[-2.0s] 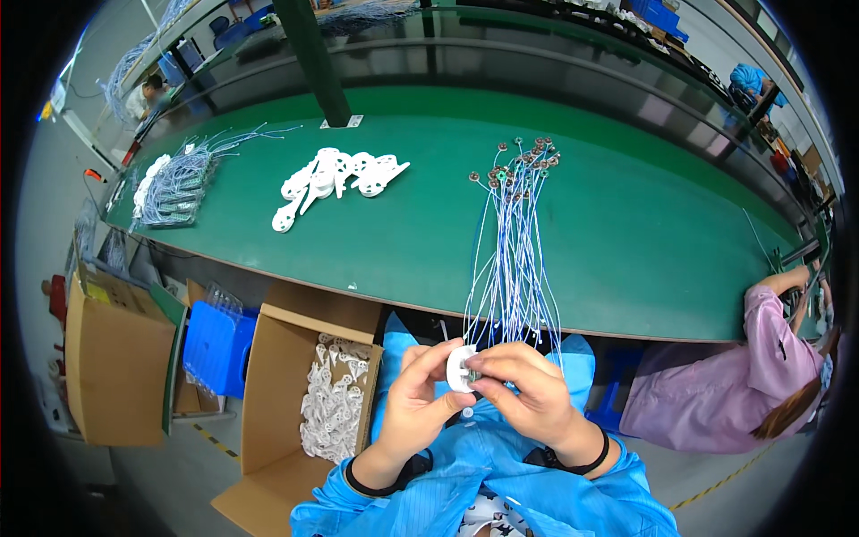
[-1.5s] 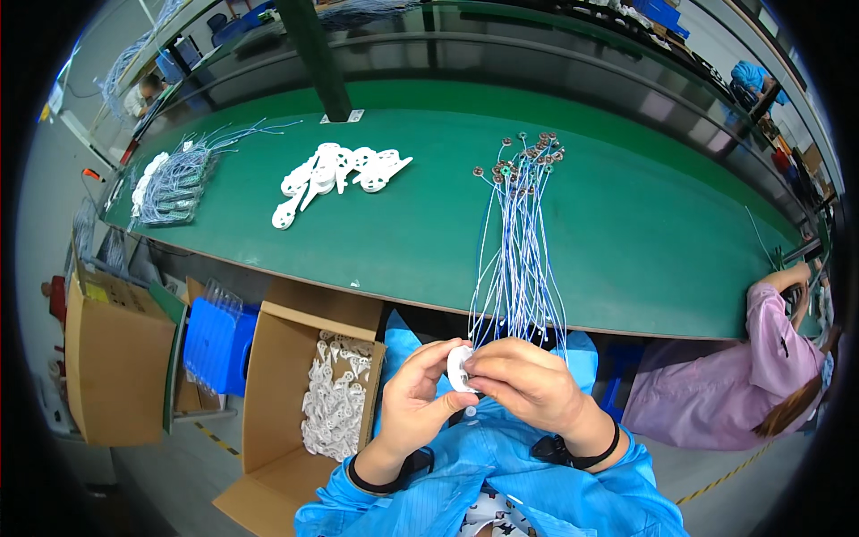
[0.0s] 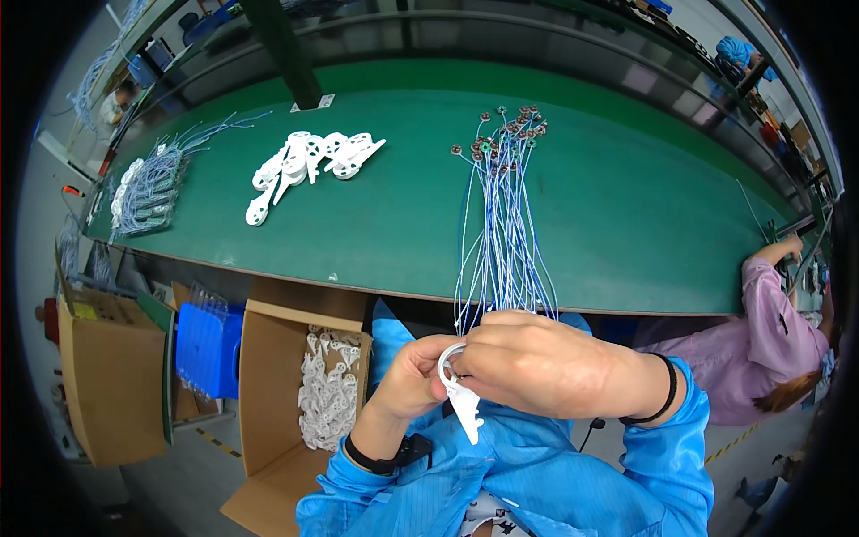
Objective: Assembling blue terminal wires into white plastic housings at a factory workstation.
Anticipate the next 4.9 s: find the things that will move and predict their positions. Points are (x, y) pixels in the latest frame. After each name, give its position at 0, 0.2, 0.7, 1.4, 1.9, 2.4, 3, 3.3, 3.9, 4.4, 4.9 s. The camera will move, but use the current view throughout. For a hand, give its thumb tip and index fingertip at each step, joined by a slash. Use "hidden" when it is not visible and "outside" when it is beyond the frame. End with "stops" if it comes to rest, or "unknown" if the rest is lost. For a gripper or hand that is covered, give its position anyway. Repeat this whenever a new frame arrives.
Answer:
white plastic housing: (459, 391) (452, 386) (457, 382) (454, 344) (452, 233) (606, 65) (644, 81) (644, 81) (644, 81) hidden hidden
blue wire with round terminal: hidden (453, 368) (457, 363) (451, 330) (446, 236) (561, 80) (578, 59) (578, 59) (578, 59) hidden hidden
white plastic housing: (336, 145) (336, 145) (336, 145) (336, 145) (336, 145) (336, 145) (336, 145) (334, 161) (387, 252) (433, 259) (476, 279)
blue wire with round terminal: hidden hidden hidden hidden hidden hidden hidden hidden (526, 169) (634, 112) (690, 194)
left hand: (431, 395)/(472, 338) (423, 385)/(473, 329) (427, 386)/(467, 326) (419, 359)/(465, 311) (419, 304)/(437, 249) (352, 179)/(336, 165) (338, 175)/(324, 149) (336, 183)/(323, 157) (405, 272)/(397, 239) (450, 281)/(444, 234) (486, 310)/(472, 239)
right hand: (482, 385)/(479, 373) (485, 382)/(466, 360) (473, 379)/(459, 353) (481, 338)/(462, 308) (448, 297)/(425, 257) (614, 73)/(613, 82) (557, 113)/(558, 104) (487, 155)/(504, 152) (536, 137)/(537, 143) (689, 68)/(669, 69) (777, 149)/(764, 137)

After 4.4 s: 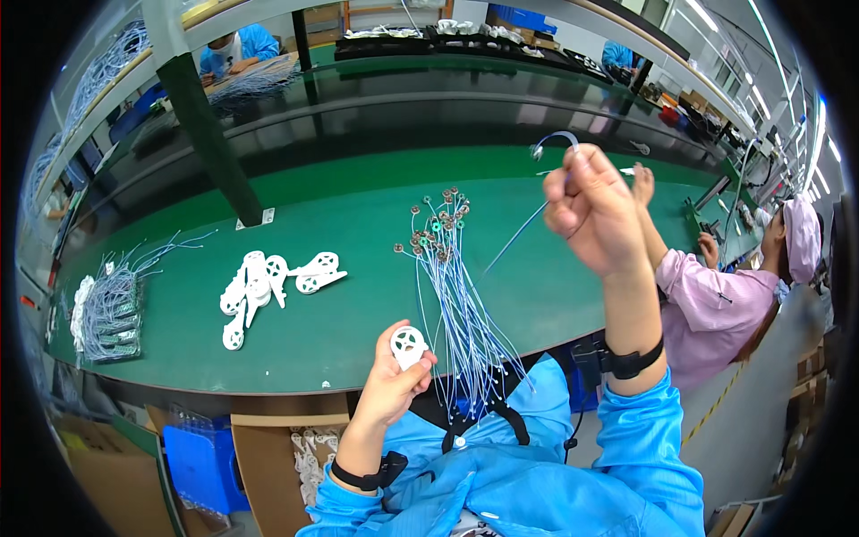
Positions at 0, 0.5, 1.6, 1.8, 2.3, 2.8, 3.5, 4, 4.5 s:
white plastic housing: (408, 349) (449, 356) (429, 353) (431, 354) (433, 352) (435, 363) hidden hidden (386, 437)
blue wire with round terminal: (545, 205) (596, 261) (577, 358) (578, 383) (548, 416) hidden hidden hidden (458, 420)
left hand: (425, 362)/(408, 324) (463, 376)/(434, 324) (430, 355)/(414, 324) (433, 355)/(418, 328) (434, 357)/(418, 329) (423, 398)/(420, 367) (413, 415)/(418, 390) (388, 437)/(393, 439) (390, 439)/(384, 423)
right hand: (586, 156)/(570, 161) (662, 200)/(648, 201) (636, 382)/(625, 372) (620, 417)/(615, 403) (577, 467)/(570, 464) (568, 491)/(551, 493) (493, 462)/(480, 450) (425, 400)/(416, 385) (496, 388)/(479, 361)

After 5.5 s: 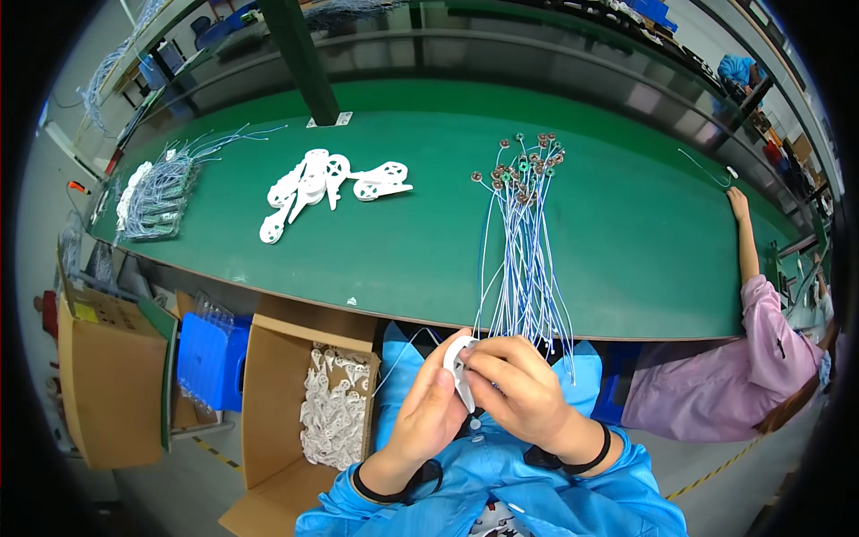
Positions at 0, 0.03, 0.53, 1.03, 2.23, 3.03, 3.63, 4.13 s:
white plastic housing: (458, 369) (458, 369) (484, 355) (502, 369) (505, 368) (499, 374) (505, 354) (513, 350)
blue wire with round terminal: (427, 332) (427, 332) (438, 368) (506, 358) (513, 355) (509, 358) (512, 338) (528, 334)
left hand: (440, 370)/(463, 333) (439, 369)/(463, 333) (452, 372)/(467, 331) (439, 361)/(473, 333) (450, 348)/(482, 350) (443, 355)/(483, 360) (451, 346)/(485, 339) (449, 339)/(487, 339)
right hand: (471, 379)/(471, 360) (473, 379)/(472, 358) (473, 378)/(484, 352) (481, 379)/(482, 352) (491, 369)/(483, 351) (492, 375)/(491, 358) (496, 369)/(485, 346) (511, 352)/(503, 327)

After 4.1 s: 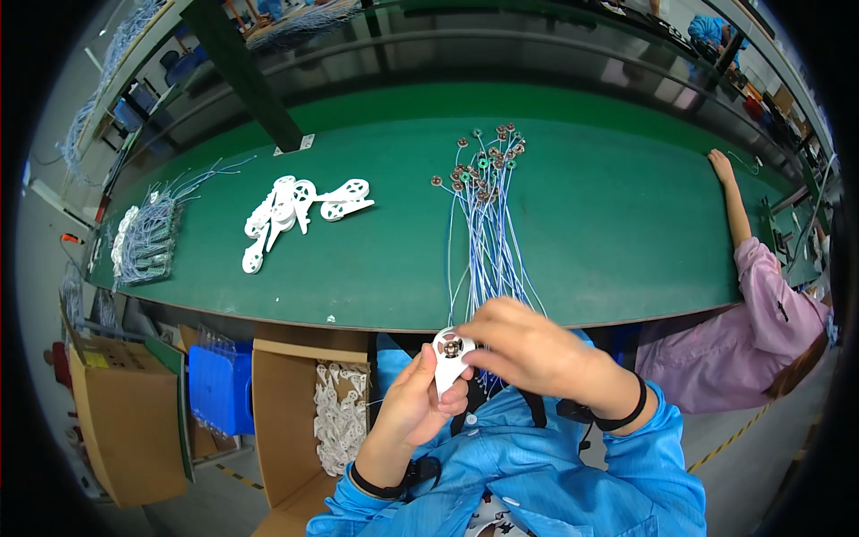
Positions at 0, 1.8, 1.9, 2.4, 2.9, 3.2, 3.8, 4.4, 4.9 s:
white plastic housing: (450, 361) (494, 277) (480, 268) (594, 72) (621, 83) (621, 83) (621, 83) (621, 83) hidden
blue wire with round terminal: (452, 348) (485, 254) (469, 246) (524, 66) (577, 46) (577, 46) (577, 46) (577, 46) hidden
white plastic housing: (350, 191) (350, 191) (350, 191) (350, 191) (366, 194) (357, 182) (367, 334) (454, 358) (524, 331)
blue wire with round terminal: hidden hidden hidden hidden hidden hidden (530, 228) (600, 230) (667, 265)
left hand: (421, 347)/(459, 342) (410, 288)/(430, 294) (393, 285)/(423, 284) (318, 269)/(322, 260) (366, 199)/(362, 177) (365, 194)/(349, 162) (362, 332)/(357, 304) (440, 319)/(503, 321) (517, 328)/(532, 291)
right hand: (479, 353)/(467, 330) (457, 298)/(447, 277) (445, 290)/(437, 269) (600, 84)/(605, 90) (566, 128)/(575, 143) (473, 229)/(498, 234) (513, 190)/(515, 180) (626, 139)/(623, 124) (760, 202)/(757, 182)

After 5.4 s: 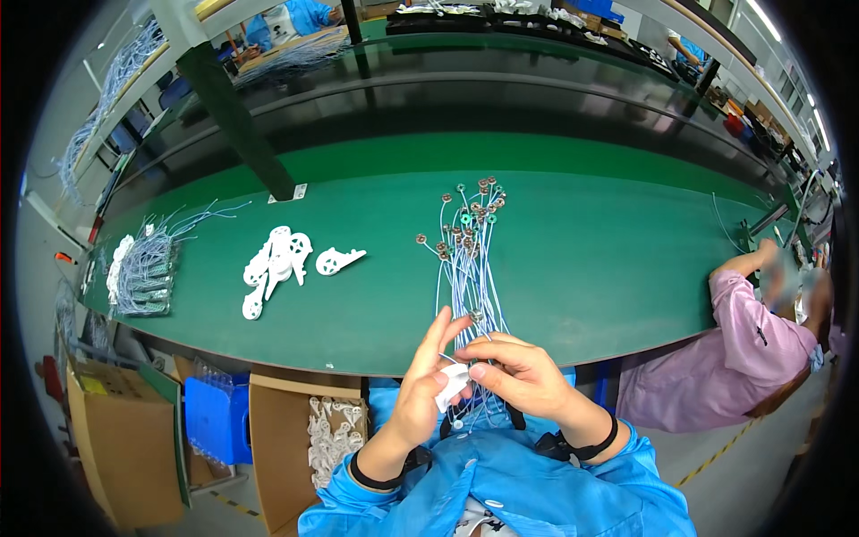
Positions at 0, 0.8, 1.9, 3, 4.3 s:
white plastic housing: (452, 384) (454, 378) (420, 341) (325, 405) (364, 411)
blue wire with round terminal: (472, 360) (472, 371) hidden hidden (404, 378)
left hand: (439, 371)/(451, 312) (447, 378)/(445, 312) (408, 352)/(417, 322) (282, 400)/(301, 373) (330, 398)/(349, 366)
right hand: (477, 374)/(462, 352) (469, 355)/(456, 345) (430, 363)/(436, 341) (343, 409)/(340, 401) (430, 375)/(423, 348)

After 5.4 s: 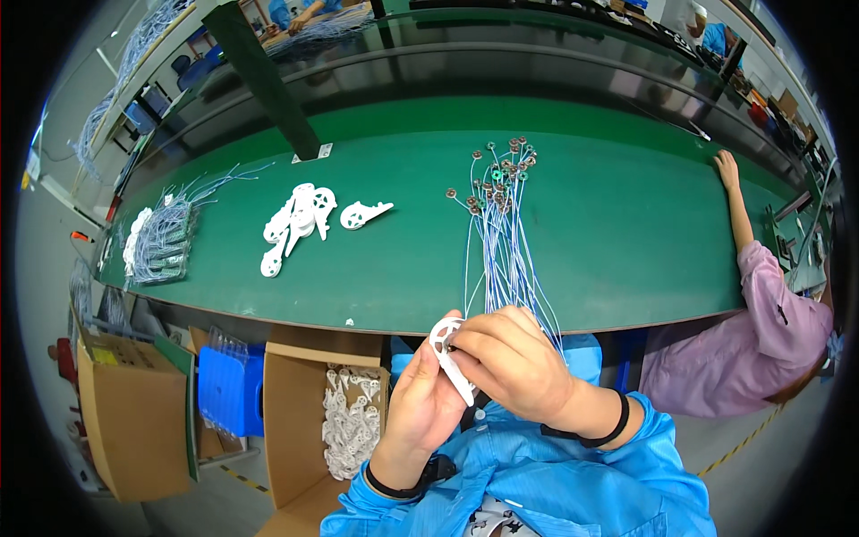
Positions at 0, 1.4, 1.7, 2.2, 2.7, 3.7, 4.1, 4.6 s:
white plastic housing: (450, 357) (451, 357) (453, 353) (456, 354) (459, 353) (465, 345) (465, 347) (444, 328)
blue wire with round terminal: (448, 345) (454, 340) (452, 337) (455, 339) (460, 336) (467, 327) (466, 330) (446, 306)
left hand: (423, 345)/(455, 318) (426, 336)/(460, 319) (417, 334)/(457, 319) (422, 335)/(459, 316) (432, 332)/(468, 312) (436, 323)/(471, 312) (438, 325)/(471, 316) (407, 302)/(434, 282)
right hand: (464, 364)/(459, 337) (474, 356)/(456, 332) (485, 347)/(469, 321) (487, 340)/(472, 322) (480, 349)/(468, 326) (485, 340)/(474, 319) (484, 342)/(473, 328) (458, 320)/(448, 296)

